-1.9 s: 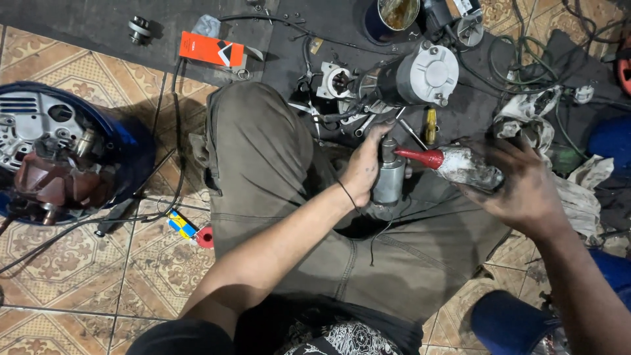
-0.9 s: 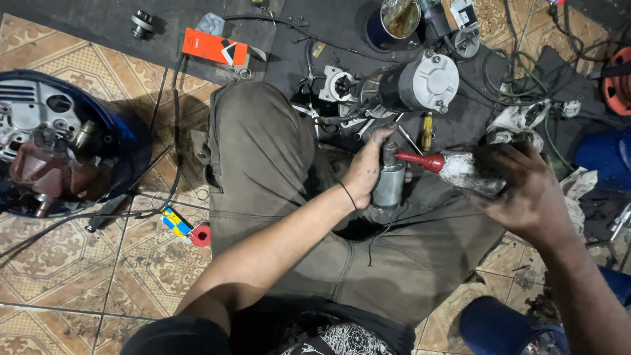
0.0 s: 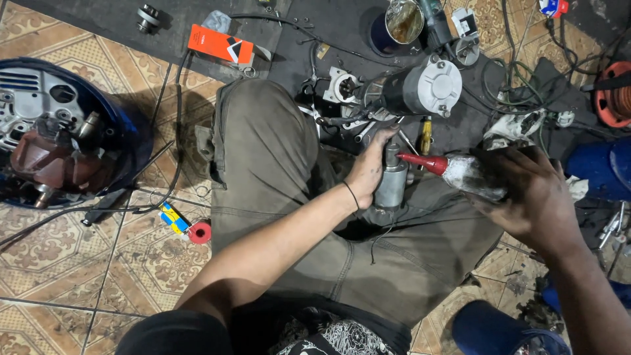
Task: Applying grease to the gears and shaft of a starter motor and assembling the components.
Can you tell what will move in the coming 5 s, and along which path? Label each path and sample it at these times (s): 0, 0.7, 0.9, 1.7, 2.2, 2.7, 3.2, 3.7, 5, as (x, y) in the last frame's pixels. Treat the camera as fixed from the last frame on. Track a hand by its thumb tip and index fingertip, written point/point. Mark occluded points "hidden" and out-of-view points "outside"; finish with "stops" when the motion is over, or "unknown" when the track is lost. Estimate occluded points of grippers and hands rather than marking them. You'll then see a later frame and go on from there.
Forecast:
oil bottle with red nozzle: (466, 175) (466, 174) (466, 177) (467, 179) (471, 181) (481, 185) (487, 191) (492, 189) (527, 207)
left hand: (390, 130)/(403, 150) (391, 130)/(405, 143) (391, 130)/(406, 150) (390, 132)/(407, 154) (393, 132)/(411, 164) (397, 134)/(416, 173) (401, 134)/(418, 179) (402, 134)/(419, 179) (388, 136)/(405, 160)
right hand: (473, 201)/(482, 156) (475, 205)/(481, 156) (471, 201)/(480, 160) (475, 208)/(480, 161) (477, 212)/(482, 163) (480, 218)/(486, 163) (482, 220)/(488, 170) (480, 217)/(490, 173) (481, 223)/(506, 200)

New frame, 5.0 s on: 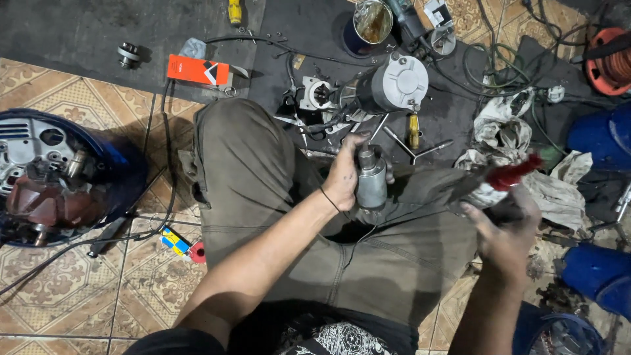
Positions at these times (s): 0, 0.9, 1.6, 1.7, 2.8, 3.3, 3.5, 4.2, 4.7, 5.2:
silver cylindrical starter solenoid: (371, 183) (369, 179) (370, 185) (371, 184) (366, 180) (360, 175) stops
oil bottle with red nozzle: (490, 187) (566, 287) (465, 311) (463, 315) (459, 324) (466, 325) stops
left hand: (360, 136)/(380, 156) (350, 133)/(372, 149) (349, 136)/(372, 153) (346, 136)/(371, 153) (334, 140)/(362, 151) (321, 141)/(349, 145) (333, 149)/(360, 148) (324, 143)/(352, 141) (324, 135)/(352, 142) (322, 133)/(350, 141)
right hand: (464, 208)/(485, 181) (554, 288)/(575, 282) (463, 305)/(479, 314) (462, 307)/(475, 316) (451, 312)/(475, 338) (447, 311)/(445, 310) (486, 287)/(480, 276) (499, 229)/(510, 222) (496, 226)/(507, 221) (487, 220)/(513, 221)

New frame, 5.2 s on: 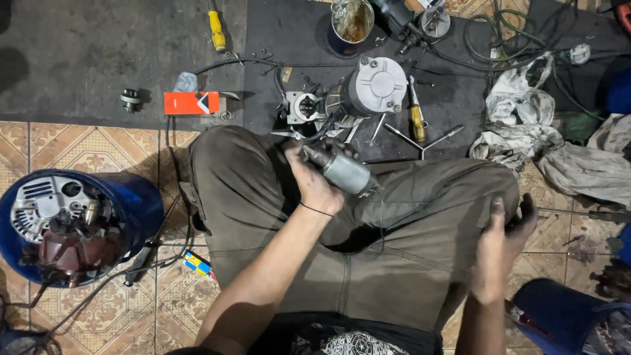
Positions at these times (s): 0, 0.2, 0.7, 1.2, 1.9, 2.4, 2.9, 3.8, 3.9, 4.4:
silver cylindrical starter solenoid: (345, 173) (343, 172) (331, 165) (335, 174) (333, 200) (329, 212) (332, 188) (331, 171) stops
left hand: (299, 143)/(328, 146) (293, 142)/(324, 144) (279, 142)/(312, 141) (306, 149)/(309, 148) (317, 155)/(298, 172) (313, 158)/(302, 167) (307, 164)/(301, 161) (286, 152)/(309, 147) (287, 153)/(312, 149) (282, 151)/(314, 148)
right hand: (495, 201)/(530, 197) (482, 207)/(523, 190) (483, 204)/(521, 186) (494, 206)/(535, 189) (488, 207)/(533, 189) (489, 210)/(533, 192) stops

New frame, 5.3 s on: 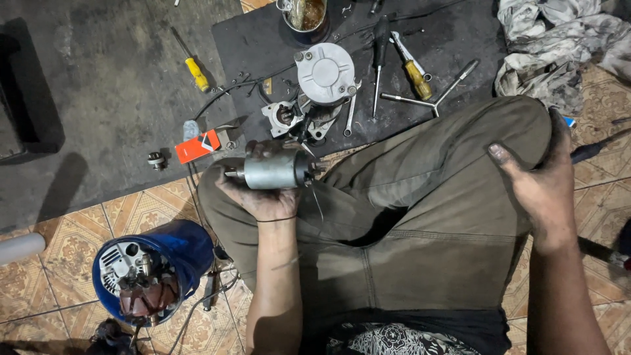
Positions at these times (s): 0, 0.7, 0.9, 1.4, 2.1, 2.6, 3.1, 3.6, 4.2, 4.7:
silver cylindrical starter solenoid: (273, 171) (277, 165) (277, 164) (275, 162) (272, 170) (271, 178) (267, 190) (259, 204) (260, 224) (263, 223)
left hand: (221, 169)/(246, 153) (227, 164)/(256, 149) (232, 166)/(255, 150) (225, 171)/(255, 149) (226, 168)/(251, 153) (218, 170)/(244, 161) (222, 173)/(232, 175) (221, 170)/(218, 183) (199, 184)/(214, 208) (223, 191)/(221, 218)

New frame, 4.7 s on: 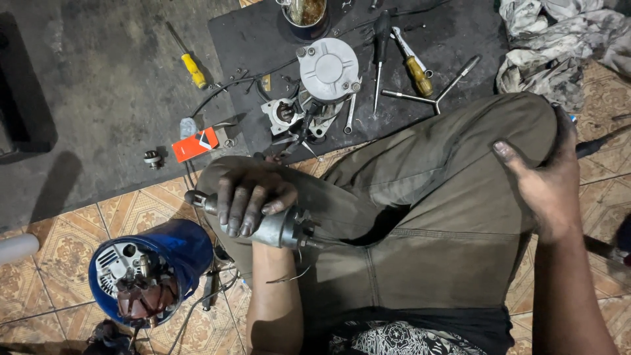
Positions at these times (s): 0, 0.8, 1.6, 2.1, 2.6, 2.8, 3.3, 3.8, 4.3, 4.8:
silver cylindrical starter solenoid: (264, 225) (265, 214) (272, 155) (273, 155) (274, 152) (278, 152) (306, 153) (310, 156) (309, 154) (332, 167)
left hand: (222, 192)/(220, 220) (188, 196)/(227, 208) (214, 165)/(248, 142) (218, 163)/(250, 138) (222, 162)/(248, 146) (223, 159)/(252, 141) (248, 150)/(279, 143) (250, 152)/(276, 151) (248, 157)/(273, 149) (336, 177)/(289, 167)
right hand: (501, 151)/(551, 111) (502, 153)/(554, 113) (505, 153)/(557, 113) (504, 155)/(554, 116) (488, 200)/(543, 153) (421, 216)/(448, 163) (306, 172)/(321, 142) (310, 170)/(324, 146) (316, 168)/(328, 120) (372, 149)/(337, 147)

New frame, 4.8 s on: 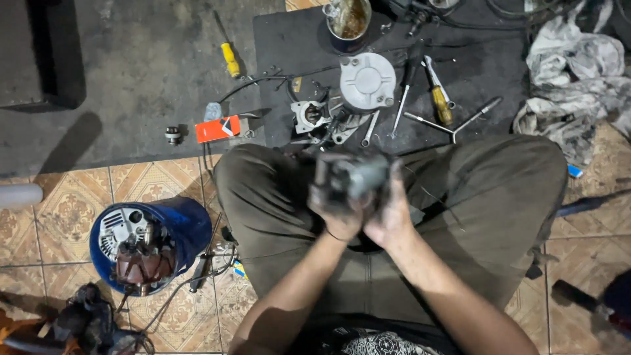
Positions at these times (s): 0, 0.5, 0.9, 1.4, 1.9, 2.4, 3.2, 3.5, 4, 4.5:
silver cylindrical starter solenoid: (359, 175) (430, 218) (441, 273) (500, 311) (475, 252) (406, 225) (377, 189) (377, 177) (363, 159) (374, 159)
left hand: (361, 185)/(320, 167) (397, 280)/(410, 218) (419, 338)/(419, 296) (458, 348)/(476, 349) (439, 283)/(448, 280) (392, 237)/(388, 225) (347, 182)/(342, 157) (354, 183)/(348, 153) (329, 187)/(314, 169) (328, 197)/(337, 164)
right hand: (402, 163)/(365, 157) (471, 190)/(432, 174) (478, 267)/(413, 188) (546, 346)/(449, 240) (512, 288)/(438, 169) (391, 273)/(363, 164) (424, 179)/(393, 98) (394, 185)/(398, 125) (372, 160)/(388, 131) (372, 157)/(387, 133)

